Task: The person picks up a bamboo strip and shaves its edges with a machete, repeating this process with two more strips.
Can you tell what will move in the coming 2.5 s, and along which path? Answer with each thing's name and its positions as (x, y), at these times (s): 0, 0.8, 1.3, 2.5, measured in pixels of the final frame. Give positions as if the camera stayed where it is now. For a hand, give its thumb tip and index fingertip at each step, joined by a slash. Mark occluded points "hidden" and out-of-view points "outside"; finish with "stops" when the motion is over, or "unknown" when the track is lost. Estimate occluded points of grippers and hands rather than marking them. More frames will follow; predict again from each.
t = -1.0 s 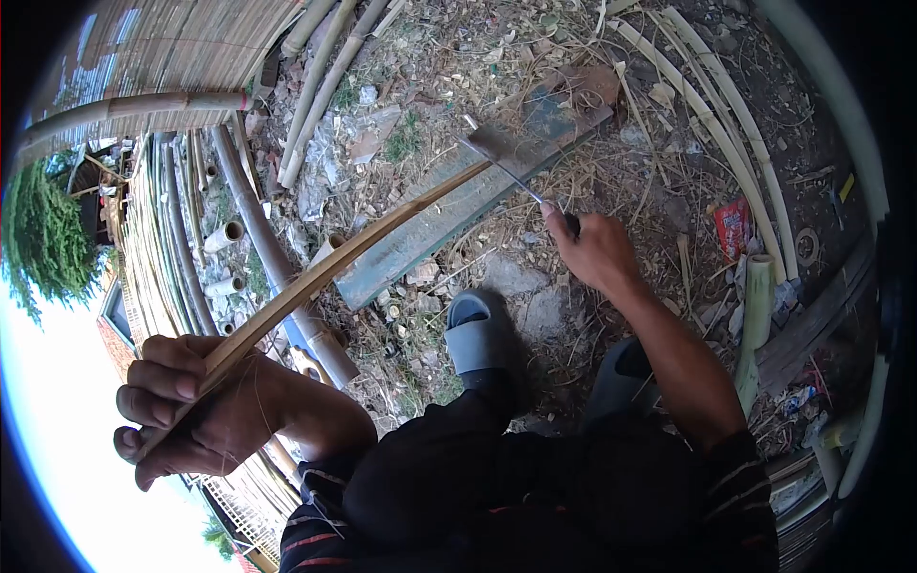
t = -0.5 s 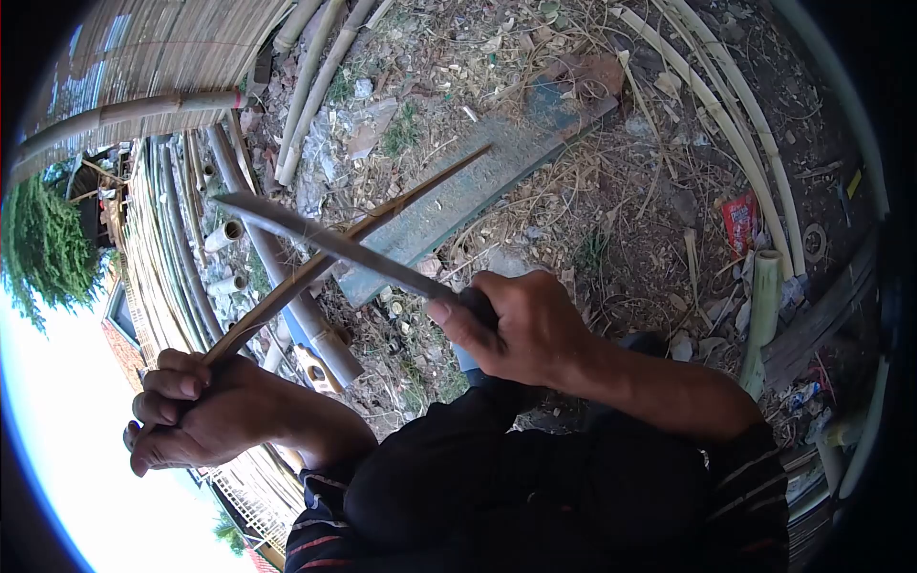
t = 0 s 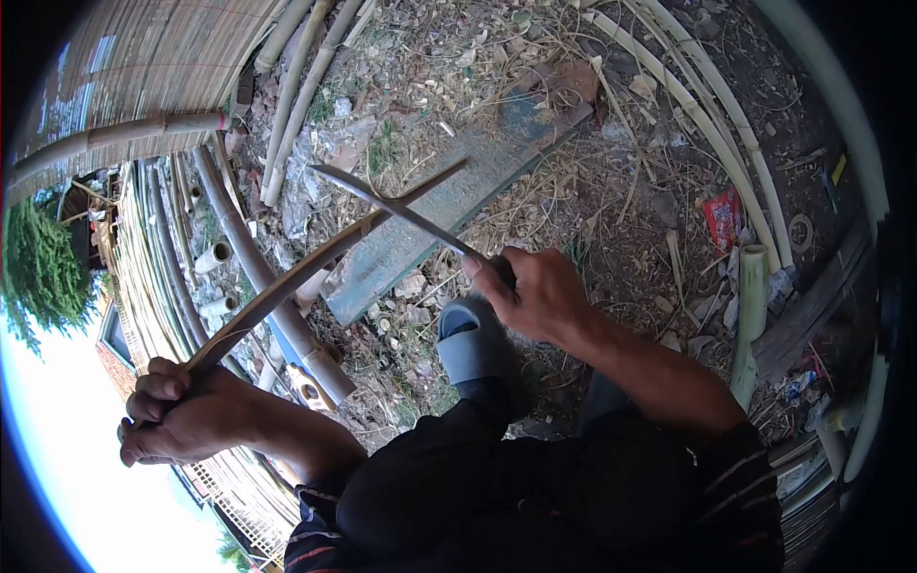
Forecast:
bamboo strip: (327, 252) (337, 297) (339, 309) (394, 241)
machete: (418, 222) (473, 210) (402, 276) (547, 196)
left hand: (112, 452)/(135, 420) (135, 523)/(168, 506) (160, 523)/(180, 527) (287, 316)/(280, 328)
right hand: (473, 272)/(514, 288) (527, 254)/(559, 296) (475, 322)/(519, 325) (576, 256)/(597, 267)

